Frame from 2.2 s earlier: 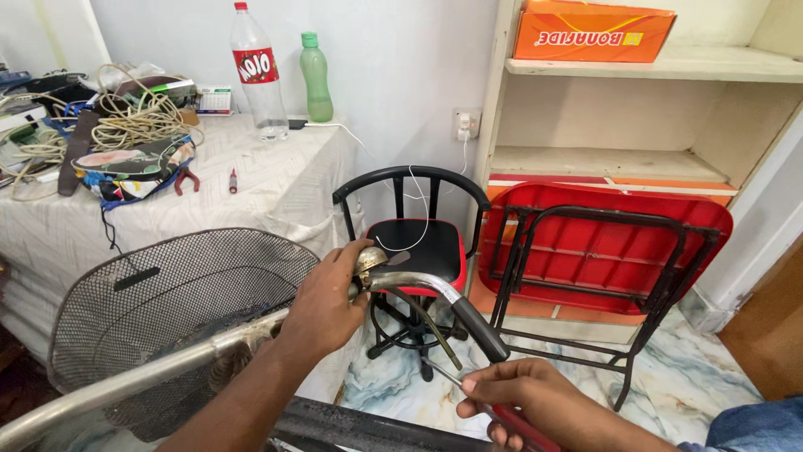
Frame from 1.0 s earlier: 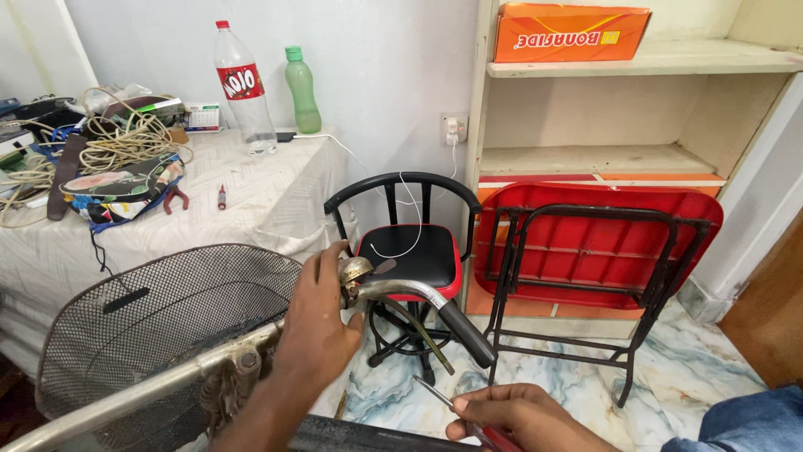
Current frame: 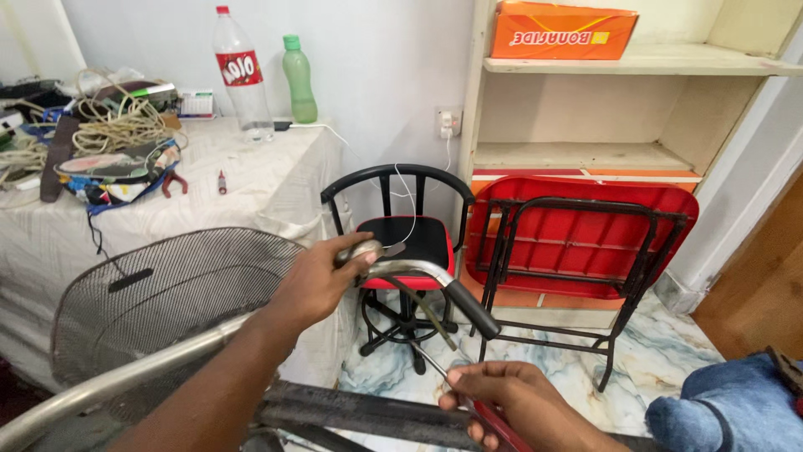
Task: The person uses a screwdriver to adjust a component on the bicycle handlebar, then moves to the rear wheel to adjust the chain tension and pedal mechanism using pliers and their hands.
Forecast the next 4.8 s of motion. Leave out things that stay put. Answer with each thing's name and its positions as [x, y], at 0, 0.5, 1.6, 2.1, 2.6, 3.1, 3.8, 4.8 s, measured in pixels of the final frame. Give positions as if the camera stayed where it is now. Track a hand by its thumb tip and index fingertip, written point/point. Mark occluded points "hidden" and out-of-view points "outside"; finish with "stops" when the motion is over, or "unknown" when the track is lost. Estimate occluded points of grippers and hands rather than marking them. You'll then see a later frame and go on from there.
red-handled screwdriver: [474, 403] [492, 416] outside outside outside outside outside outside
red and black pliers: [788, 373] [788, 373] [788, 373] [788, 373] [788, 373] [783, 305] outside outside
metal bicycle bell: [364, 251] [366, 227] stops
left hand: [372, 257]/[366, 238] [420, 321]/[420, 321] outside outside outside outside/[763, 285] outside outside
right hand: [454, 374]/[450, 387] [469, 378]/[470, 382] outside outside outside outside outside outside

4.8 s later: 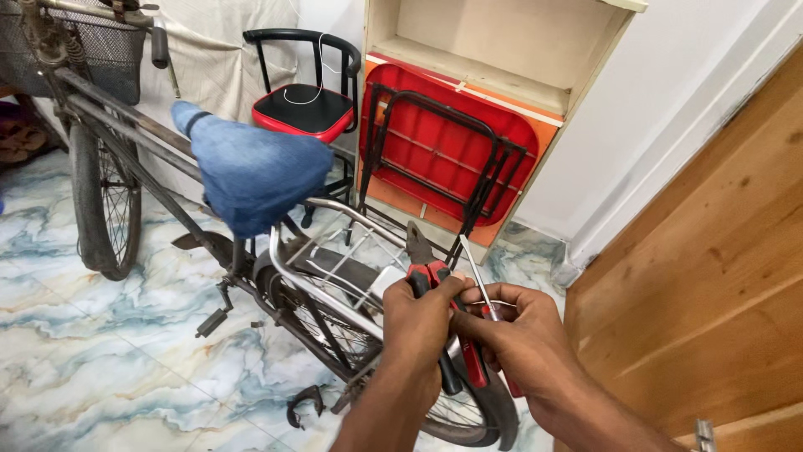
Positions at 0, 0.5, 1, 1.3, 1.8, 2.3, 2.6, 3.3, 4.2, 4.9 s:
red-handled screwdriver: [492, 320] [493, 317] [464, 299] [448, 288] [421, 260] [405, 254] [388, 256] [397, 221] [317, 175] [279, 164]
red and black pliers: [439, 299] [432, 298] [406, 286] [395, 283] [382, 266] [367, 261] [347, 263] [360, 227] [286, 178] [244, 148]
left hand: [459, 276]/[451, 285] [453, 275]/[443, 286] [421, 263]/[411, 271] [408, 256]/[397, 267] [393, 231]/[381, 251] [382, 229]/[361, 246] [362, 236]/[345, 255] [378, 201]/[357, 216] [283, 148]/[287, 166] [212, 128]/[233, 147]
right hand: [455, 314]/[461, 312] [456, 312]/[461, 313] [432, 289]/[435, 301] [420, 273]/[423, 293] [398, 243]/[403, 266] [387, 243]/[390, 263] [369, 247]/[373, 263] [383, 215]/[383, 229] [299, 169]/[302, 182] [235, 152]/[245, 165]

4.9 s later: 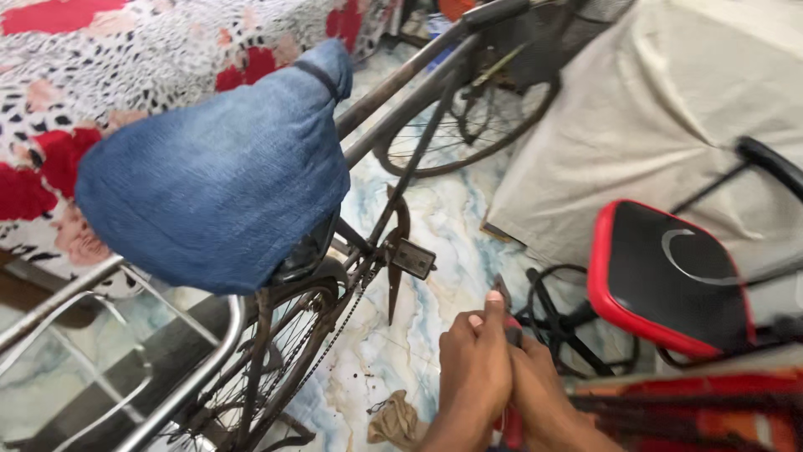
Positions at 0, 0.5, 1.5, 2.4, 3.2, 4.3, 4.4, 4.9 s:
red-handled screwdriver: [512, 421] [461, 364] hidden hidden hidden hidden hidden hidden
red and black pliers: [509, 336] [451, 322] [378, 352] hidden hidden hidden hidden hidden
bicycle chain: [336, 333] [336, 333] [336, 333] [336, 333] [312, 396] stops
left hand: [494, 294]/[493, 328] [442, 294]/[435, 308] [388, 349]/[387, 351] outside outside outside outside outside
right hand: [491, 327]/[483, 345] [440, 315]/[437, 326] [381, 344]/[381, 352] [277, 414]/[273, 416] [248, 446]/[236, 439] [243, 437]/[234, 434] stops

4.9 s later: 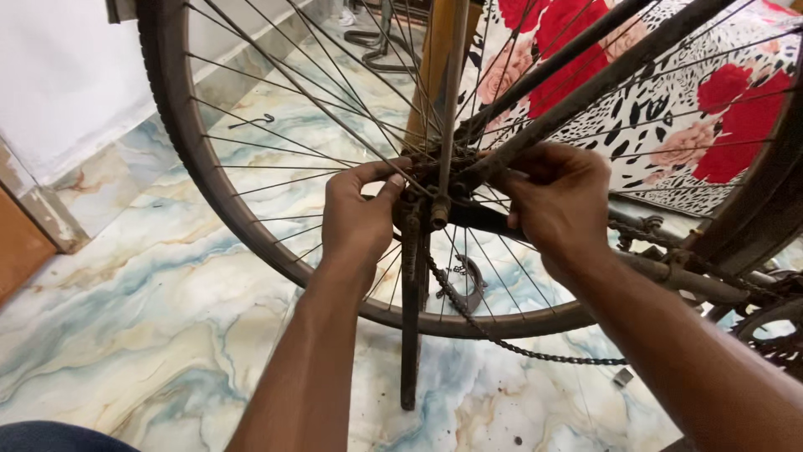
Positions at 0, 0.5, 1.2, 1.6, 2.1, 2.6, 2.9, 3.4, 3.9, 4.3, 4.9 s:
bicycle chain: [508, 347] [510, 352] [506, 344] [507, 345] [508, 347] [507, 350] [505, 347] [579, 358] [512, 344] [487, 344] [523, 349]
left hand: [408, 178]/[413, 164] [405, 163]/[413, 152] [395, 156]/[402, 142] [390, 175]/[405, 168] [398, 191]/[402, 178] [399, 194]/[397, 190] [394, 192]/[398, 189] [397, 171]/[384, 200] [392, 199]/[359, 186] outside/[791, 294] outside/[777, 357]
right hand: [496, 170]/[498, 161] [493, 177]/[497, 169] [486, 185]/[488, 174] [483, 190]/[485, 177] [483, 195]/[485, 180] [482, 194]/[481, 179] [492, 188]/[492, 173] [471, 302]/[467, 296] [605, 319]/[596, 309] outside outside

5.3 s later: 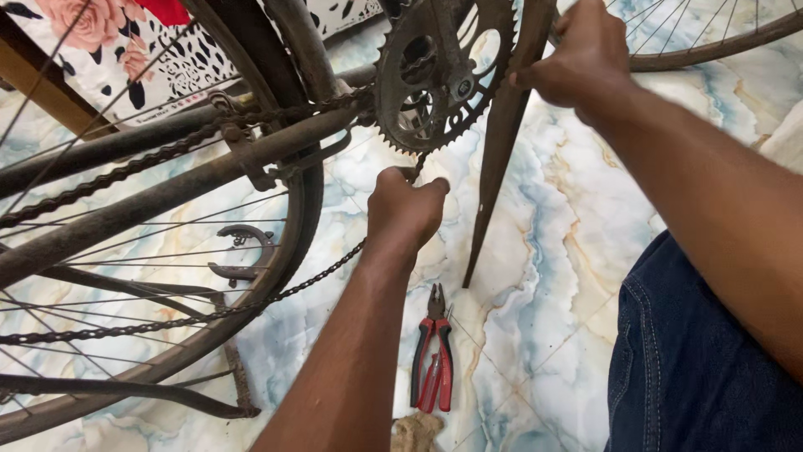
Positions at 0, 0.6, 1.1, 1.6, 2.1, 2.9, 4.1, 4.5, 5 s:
bicycle chain: [301, 285] [314, 292] [220, 302] [399, 195] [402, 212] [389, 205] [176, 269] [166, 265] [151, 262]
bicycle pedal with crank: [448, 31] [448, 31] [448, 31] [423, 26] [456, 9] [431, 36] [380, 156] [389, 139] [380, 162]
left hand: [443, 185]/[408, 179] [443, 217]/[447, 202] outside/[427, 25] outside/[397, 15] outside outside/[400, 30] [347, 138]/[348, 162] [342, 128]/[317, 152] [328, 122]/[326, 150]
right hand: [510, 79]/[562, 35] [428, 190]/[427, 196] [451, 171]/[445, 170] [475, 128]/[450, 121] [480, 143]/[457, 141] [486, 121]/[459, 117] [499, 94]/[478, 116] [520, 8]/[516, 7] outside/[459, 28]

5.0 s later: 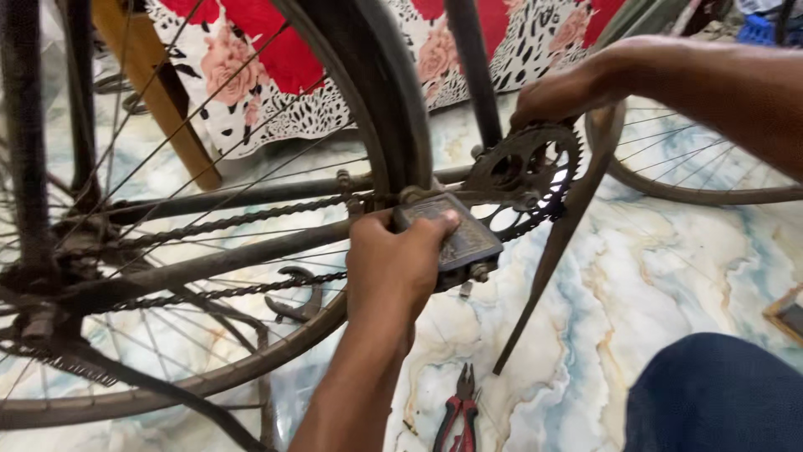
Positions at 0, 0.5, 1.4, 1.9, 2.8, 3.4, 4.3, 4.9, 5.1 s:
bicycle chain: [289, 284] [281, 292] [276, 284] [246, 294] [428, 273] [420, 268] [407, 306] [427, 285] [436, 292]
bicycle pedal with crank: [452, 239] [450, 244] [468, 248] [502, 212] stops
left hand: [447, 211]/[432, 227] [452, 221]/[382, 200] [461, 212]/[389, 192] [476, 105]/[465, 93] [526, 133]/[515, 138] [527, 125]/[512, 135] [549, 90]/[534, 103] [576, 90]/[551, 93] [586, 95]/[560, 92]
right hand: [517, 122]/[535, 147] [508, 133]/[521, 153] [514, 142]/[541, 160] [507, 141]/[523, 150] [607, 212]/[629, 229] [559, 215]/[541, 205] [480, 263]/[472, 259] [530, 253]/[524, 248] [547, 248]/[539, 244]

